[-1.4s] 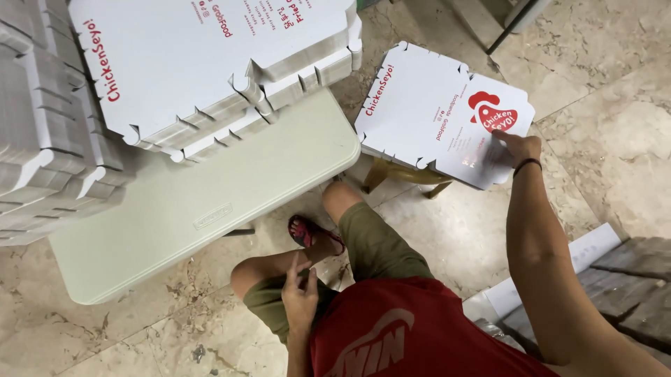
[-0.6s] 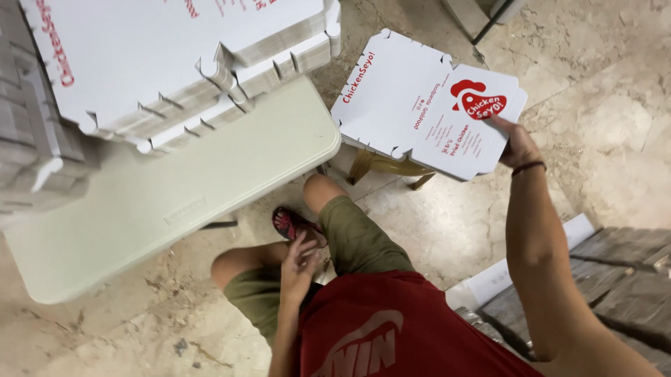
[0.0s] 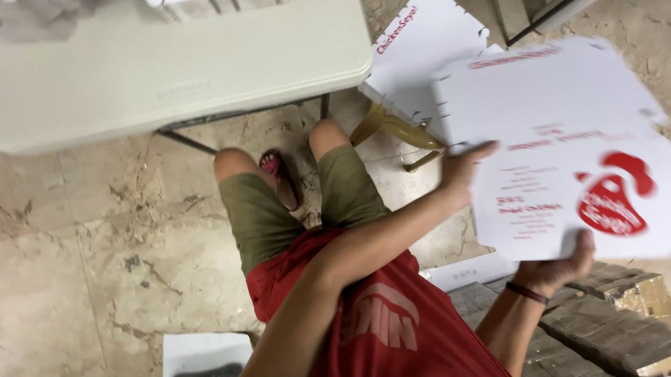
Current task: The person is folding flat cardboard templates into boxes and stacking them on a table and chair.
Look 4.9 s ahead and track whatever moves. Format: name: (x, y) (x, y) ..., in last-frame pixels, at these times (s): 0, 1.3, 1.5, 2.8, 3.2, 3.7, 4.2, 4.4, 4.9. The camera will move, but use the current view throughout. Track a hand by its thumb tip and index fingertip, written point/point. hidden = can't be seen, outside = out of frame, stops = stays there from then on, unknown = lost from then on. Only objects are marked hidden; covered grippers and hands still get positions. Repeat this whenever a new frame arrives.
bundle of white ChickenSeyo box templates: (556, 152) (263, 69) outside outside outside outside outside outside (271, 170)
left hand: (499, 142)/(492, 134) (131, 129)/(141, 45) outside (18, 9)/outside (17, 2)/outside (21, 22)/outside outside outside (163, 225)/(142, 224)
right hand: (583, 233)/(592, 190) (388, 48)/(415, 13) outside outside outside outside outside outside (368, 126)/(407, 127)

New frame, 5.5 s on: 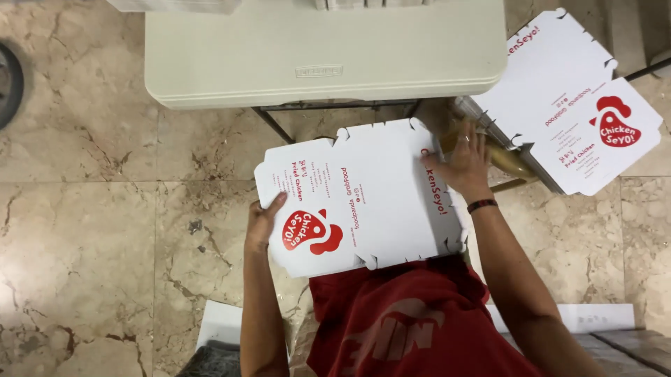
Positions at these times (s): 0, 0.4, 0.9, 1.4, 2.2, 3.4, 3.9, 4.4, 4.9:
bundle of white ChickenSeyo box templates: (362, 199) (369, 201) (352, 215) (380, 237) (362, 249) (366, 253) (362, 258) stops
left hand: (294, 190)/(292, 198) (282, 192)/(297, 196) (275, 227)/(268, 204) (316, 181)/(297, 154) (297, 179)/(307, 203) (282, 212)/(301, 230) (276, 218)/(297, 231) (276, 223)/(296, 235) (280, 213)/(300, 225)
right hand: (421, 158)/(466, 123) (359, 129)/(385, 140) (388, 163)/(414, 140) (359, 208)/(396, 181) (329, 239)/(351, 204) (434, 211)/(425, 190) (432, 254)/(420, 216) (430, 246)/(419, 217) (429, 260)/(407, 222)

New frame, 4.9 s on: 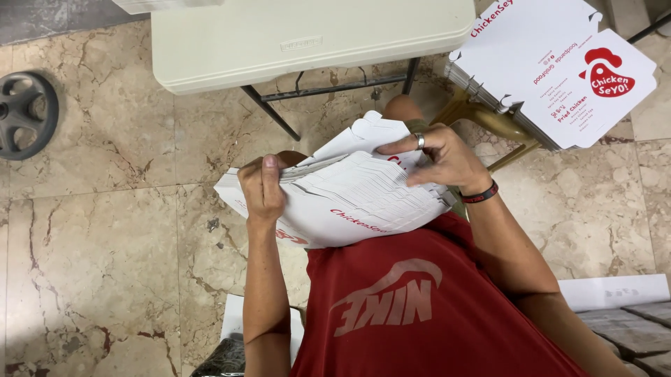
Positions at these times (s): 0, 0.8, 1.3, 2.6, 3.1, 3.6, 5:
left hand: (268, 158)/(290, 174) (270, 144)/(291, 165) (271, 145)/(293, 164) (273, 145)/(293, 165) (275, 146)/(294, 166) (275, 147)/(292, 165) (281, 146)/(283, 176)
right hand: (397, 178)/(375, 148) (397, 153)/(376, 136) (391, 158)/(383, 131) (385, 178)/(372, 141) (383, 175)/(373, 141) (387, 155)/(365, 143) (372, 178)/(364, 143)

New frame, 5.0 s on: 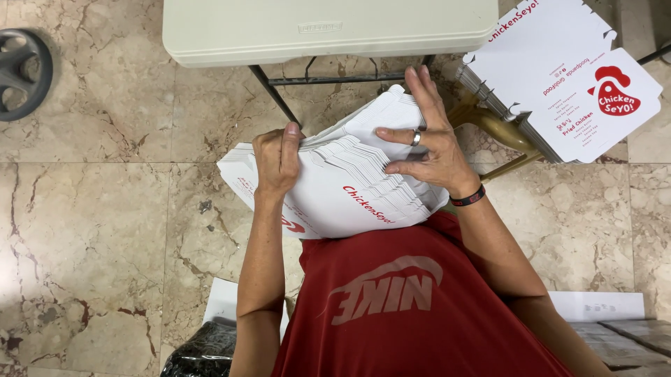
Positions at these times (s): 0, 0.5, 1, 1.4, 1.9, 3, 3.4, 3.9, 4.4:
left hand: (291, 127)/(289, 159) (289, 126)/(303, 148) (292, 127)/(290, 160) stops
right hand: (382, 169)/(378, 132) (379, 151)/(372, 141) (377, 172)/(372, 136) (379, 172)/(373, 138) (376, 161)/(379, 138) (369, 165)/(364, 149) (369, 159)/(355, 151) (365, 184)/(357, 148) (365, 180)/(358, 151)

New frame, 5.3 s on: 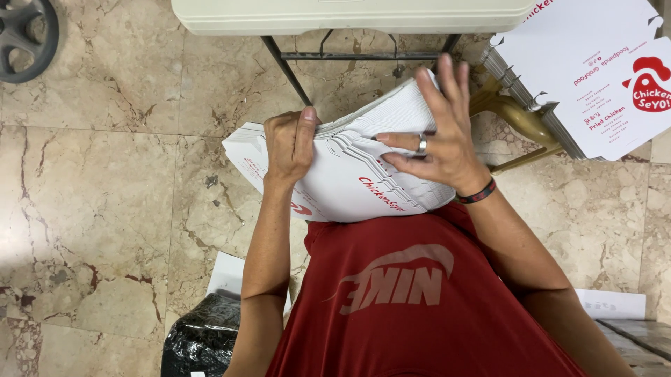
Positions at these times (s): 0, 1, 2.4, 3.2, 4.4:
bundle of white ChickenSeyo box templates: (346, 159) (353, 153) (403, 144) outside outside
left hand: (308, 112)/(299, 146) (320, 82)/(324, 116) (322, 130)/(307, 117) outside outside
right hand: (381, 156)/(379, 134) (387, 143)/(386, 124) (495, 130)/(509, 123) outside outside

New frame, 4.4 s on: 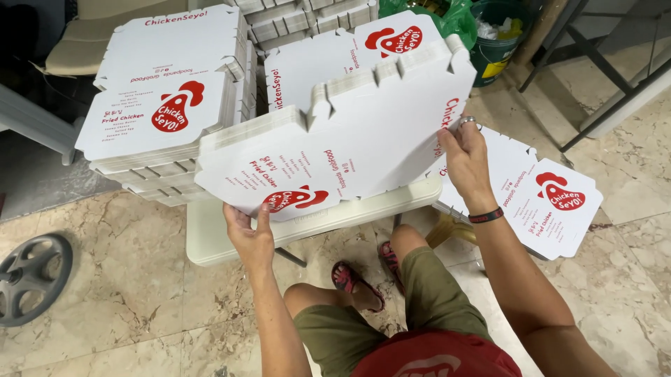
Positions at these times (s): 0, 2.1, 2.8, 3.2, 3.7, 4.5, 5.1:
bundle of white ChickenSeyo box templates: (338, 136) (369, 70) (368, 78) (367, 70) (366, 62) (368, 65) (364, 69)
left hand: (270, 206)/(232, 187) (288, 84)/(282, 86) (286, 75)/(270, 76) (286, 72)/(248, 79) (304, 121)/(262, 99) (303, 131)/(286, 102) (299, 131)/(265, 105)
right hand: (448, 138)/(452, 118) (449, 21)/(459, 27) (481, 39)/(489, 46) (467, 28)/(472, 31) (448, 36)/(454, 52) (446, 38)/(455, 48) (443, 44)/(446, 51)

